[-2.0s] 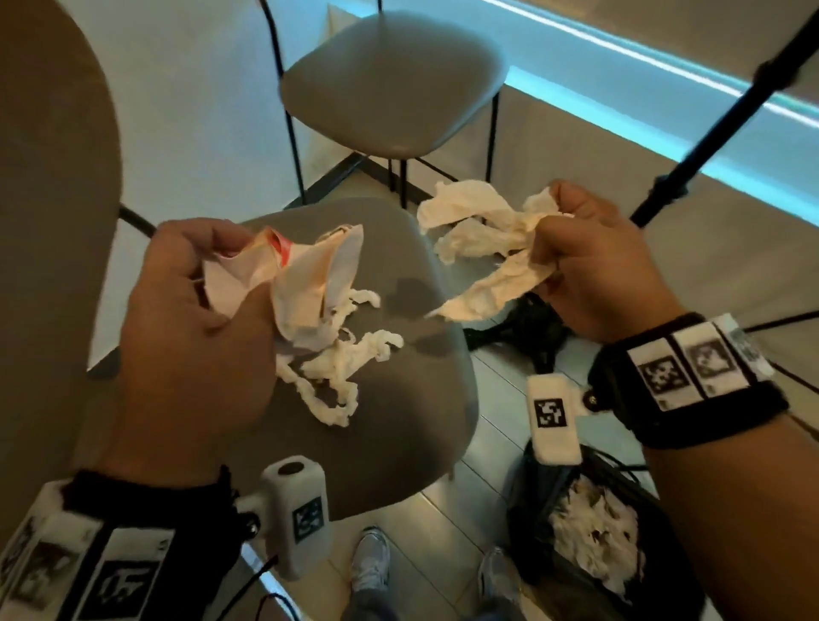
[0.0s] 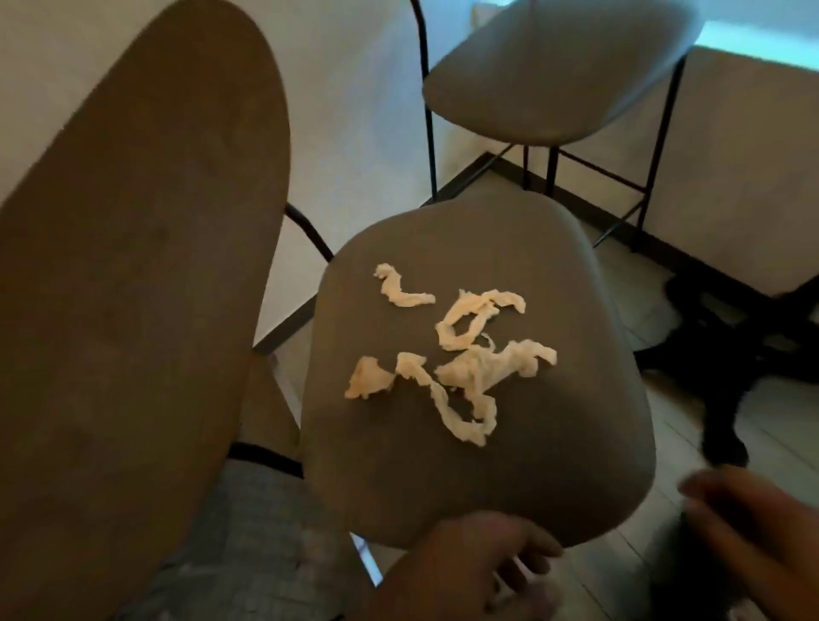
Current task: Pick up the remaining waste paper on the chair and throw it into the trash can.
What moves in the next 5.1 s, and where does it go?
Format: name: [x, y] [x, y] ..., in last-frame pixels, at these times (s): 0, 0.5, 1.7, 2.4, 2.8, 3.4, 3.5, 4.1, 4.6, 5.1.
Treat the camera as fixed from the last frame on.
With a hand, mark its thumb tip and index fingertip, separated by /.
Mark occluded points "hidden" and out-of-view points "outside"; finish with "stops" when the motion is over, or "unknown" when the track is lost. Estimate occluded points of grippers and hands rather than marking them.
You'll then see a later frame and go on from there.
small crumpled tissue scrap: [370, 378] hidden outside outside hidden hidden hidden hidden hidden hidden
bunch of twisted tissue strips: [476, 365] [464, 364] outside outside hidden hidden hidden hidden hidden hidden
left hand: [550, 582]/[557, 583] [479, 412]/[427, 329] outside outside outside unknown
right hand: [697, 536]/[676, 507] [470, 392]/[431, 324] outside outside outside unknown

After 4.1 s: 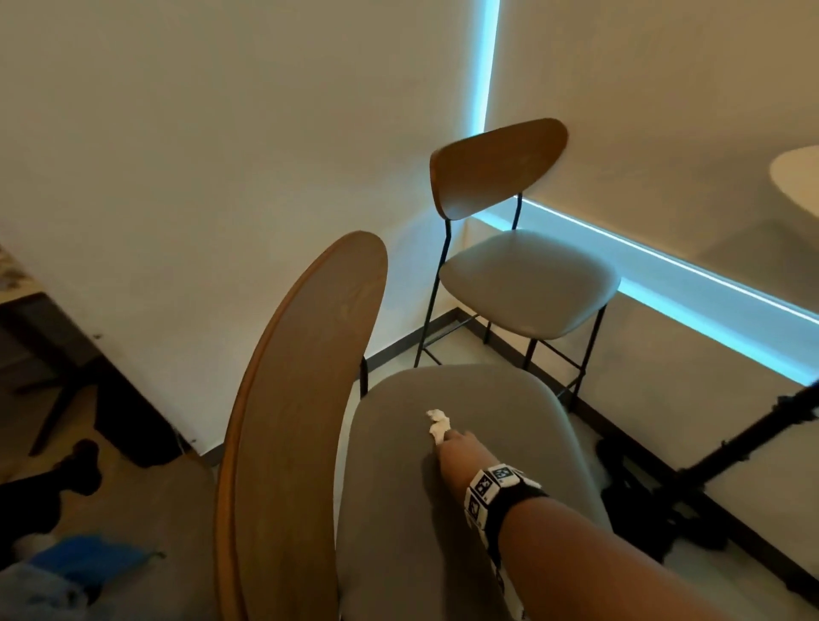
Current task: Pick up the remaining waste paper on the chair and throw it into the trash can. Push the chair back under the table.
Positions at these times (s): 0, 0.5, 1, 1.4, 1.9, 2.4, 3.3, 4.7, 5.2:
bar chair with grey seat and wooden back: [416, 499] [416, 499] [416, 499] [416, 499] [416, 499] [416, 499] hidden outside outside

